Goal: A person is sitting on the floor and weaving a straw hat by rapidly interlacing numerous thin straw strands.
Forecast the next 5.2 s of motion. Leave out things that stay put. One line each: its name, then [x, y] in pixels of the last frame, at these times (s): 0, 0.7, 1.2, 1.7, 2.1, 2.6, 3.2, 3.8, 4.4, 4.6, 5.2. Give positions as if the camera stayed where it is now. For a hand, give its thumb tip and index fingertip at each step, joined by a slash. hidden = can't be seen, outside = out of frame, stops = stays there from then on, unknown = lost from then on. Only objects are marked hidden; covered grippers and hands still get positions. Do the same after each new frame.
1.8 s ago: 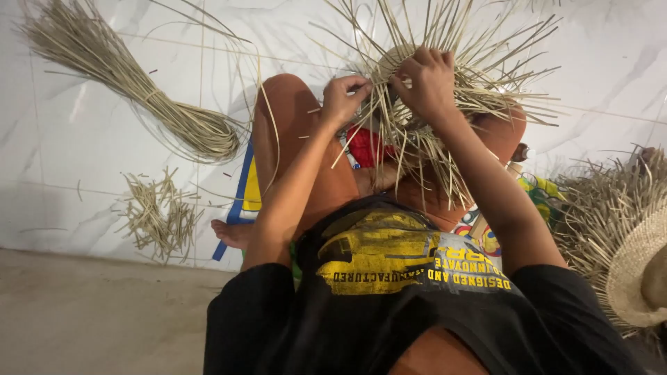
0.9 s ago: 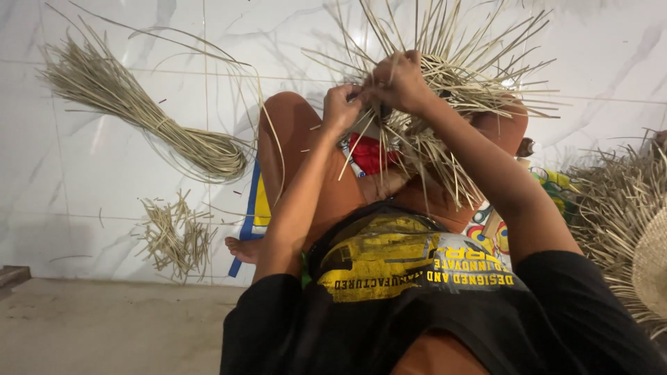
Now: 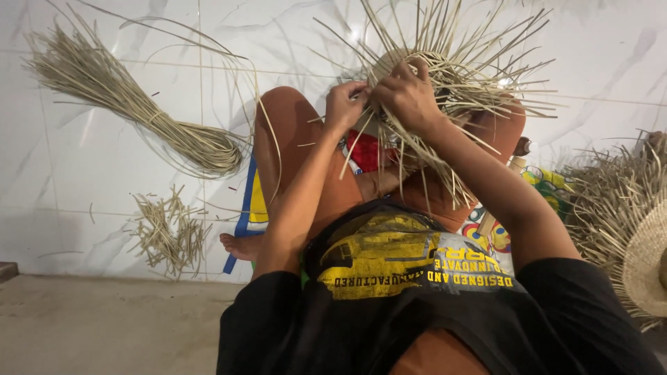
partly woven straw hat with loose strands: [420, 94] [423, 94] [423, 92] [425, 91] [425, 93] [423, 100] [422, 103] [420, 92] [423, 92] [427, 91] [438, 85]
left hand: [366, 94]/[367, 86] [372, 94]/[372, 93] [375, 93]/[375, 89] [376, 91]/[376, 91] [377, 90]/[373, 91] [377, 91]/[366, 101] [376, 93]/[368, 103] [380, 89]/[369, 82] [388, 98]/[372, 97] [394, 87]/[379, 96] [381, 88]/[374, 101]
right hand: [374, 94]/[374, 97] [380, 90]/[382, 92] [380, 87]/[384, 95] [384, 72]/[386, 64] [386, 115]/[392, 117] [427, 185]/[418, 174] [430, 184]/[434, 190] [466, 168]/[468, 164] [362, 119]/[356, 116] [395, 106]/[396, 107] [330, 116]/[330, 118]

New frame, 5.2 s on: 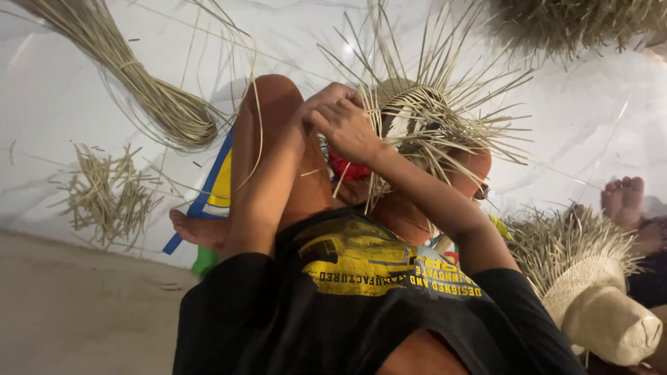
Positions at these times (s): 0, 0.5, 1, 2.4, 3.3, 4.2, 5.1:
left hand: [362, 109]/[353, 119] [366, 115]/[361, 110] [364, 111]/[363, 105] [368, 108]/[369, 107] [373, 112]/[372, 108] stops
right hand: [314, 119]/[313, 121] [393, 117]/[386, 96] [369, 111]/[372, 104] [362, 116]/[368, 116] [368, 98]/[375, 96] [376, 109]/[376, 105] [375, 98]/[379, 98]

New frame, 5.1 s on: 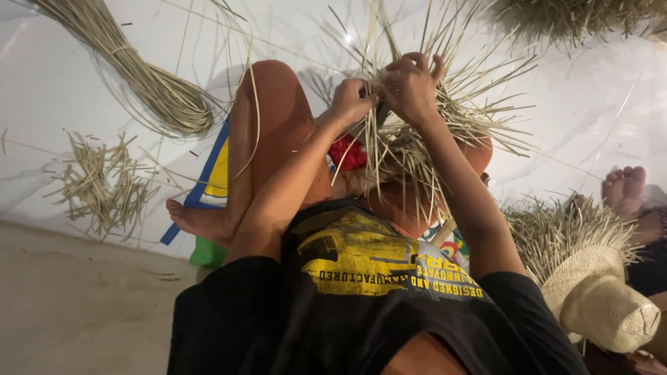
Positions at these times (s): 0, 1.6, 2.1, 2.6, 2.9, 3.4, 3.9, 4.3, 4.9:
partly woven straw hat with loose strands: [411, 112] [419, 110] [422, 111] [422, 120] [424, 118] [422, 117] [431, 119] [426, 119] [423, 111]

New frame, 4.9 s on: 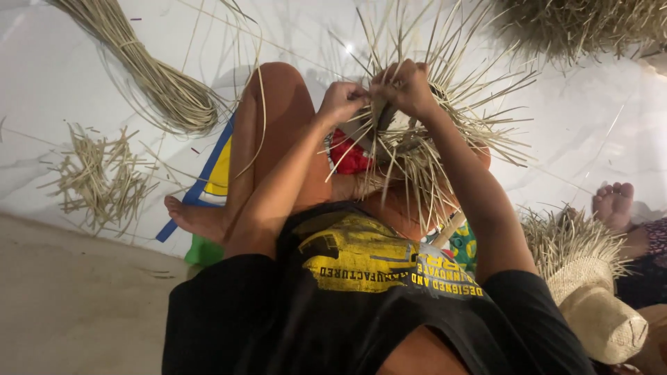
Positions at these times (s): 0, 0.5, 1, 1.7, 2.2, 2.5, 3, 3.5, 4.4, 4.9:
left hand: [368, 103]/[367, 101] [366, 101]/[369, 99] [370, 100]/[370, 98] [370, 100]/[373, 99] [380, 100]/[374, 99] [378, 97]/[370, 99] [379, 101]/[379, 95] [381, 101]/[378, 98] [389, 101]/[371, 103] [387, 102]/[379, 105]
right hand: [374, 87]/[377, 88] [365, 90]/[376, 87] [368, 92]/[375, 94] [382, 78]/[383, 86] [382, 82]/[383, 86] [381, 90]/[387, 94] [386, 78]/[391, 76] [391, 82]/[398, 86] [391, 91]/[387, 102] [413, 97]/[393, 97]

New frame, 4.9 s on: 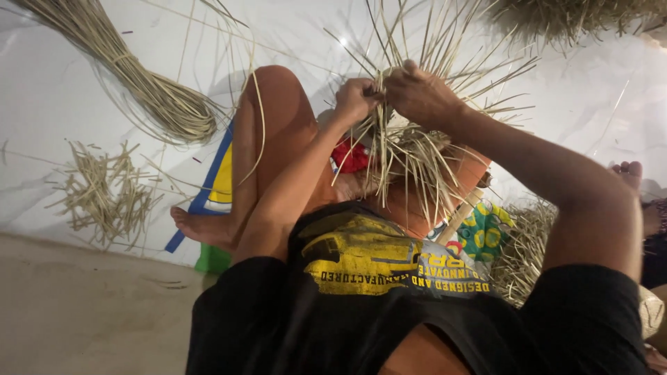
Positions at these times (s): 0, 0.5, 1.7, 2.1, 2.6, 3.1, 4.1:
partly woven straw hat with loose strands: [411, 110] [412, 111] [429, 121] [425, 116] [423, 112] stops
left hand: [383, 98]/[376, 101] [385, 98]/[372, 104] [367, 91]/[369, 98] [376, 103]/[368, 103] [375, 104]/[374, 101] [375, 99]/[374, 98] [373, 104]/[374, 101]

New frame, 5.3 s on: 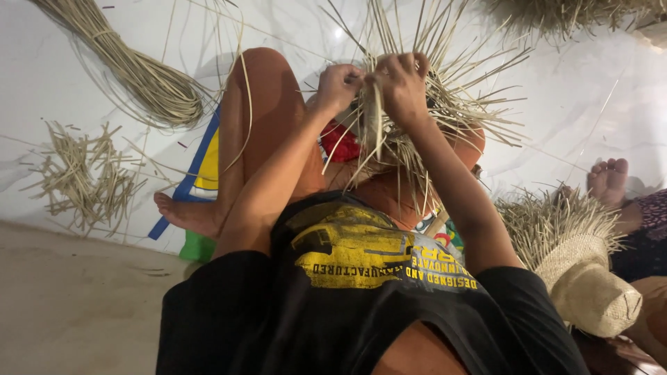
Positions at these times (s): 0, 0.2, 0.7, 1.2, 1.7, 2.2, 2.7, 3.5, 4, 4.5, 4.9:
partly woven straw hat with loose strands: [403, 95] [403, 95] [403, 96] [403, 97] [401, 97] [404, 97] [405, 101] [406, 98] [409, 110] [408, 108] [414, 107]
left hand: [364, 81]/[364, 81] [365, 81]/[364, 82] [365, 85]/[363, 86] [370, 83]/[367, 81] [373, 81]/[364, 85] [375, 83]/[371, 83] [374, 78]/[368, 84] [371, 80]/[372, 73] [376, 84]/[374, 85] [374, 90]/[369, 80] [376, 82]/[358, 92]
right hand: [371, 72]/[367, 73] [369, 63]/[376, 64] [367, 82]/[372, 80] [377, 69]/[381, 76] [375, 74]/[378, 70] [373, 67]/[376, 69] [376, 89]/[385, 89] [387, 69]/[388, 64] [416, 31]/[416, 39] [384, 81]/[388, 87] [380, 106]/[367, 101]

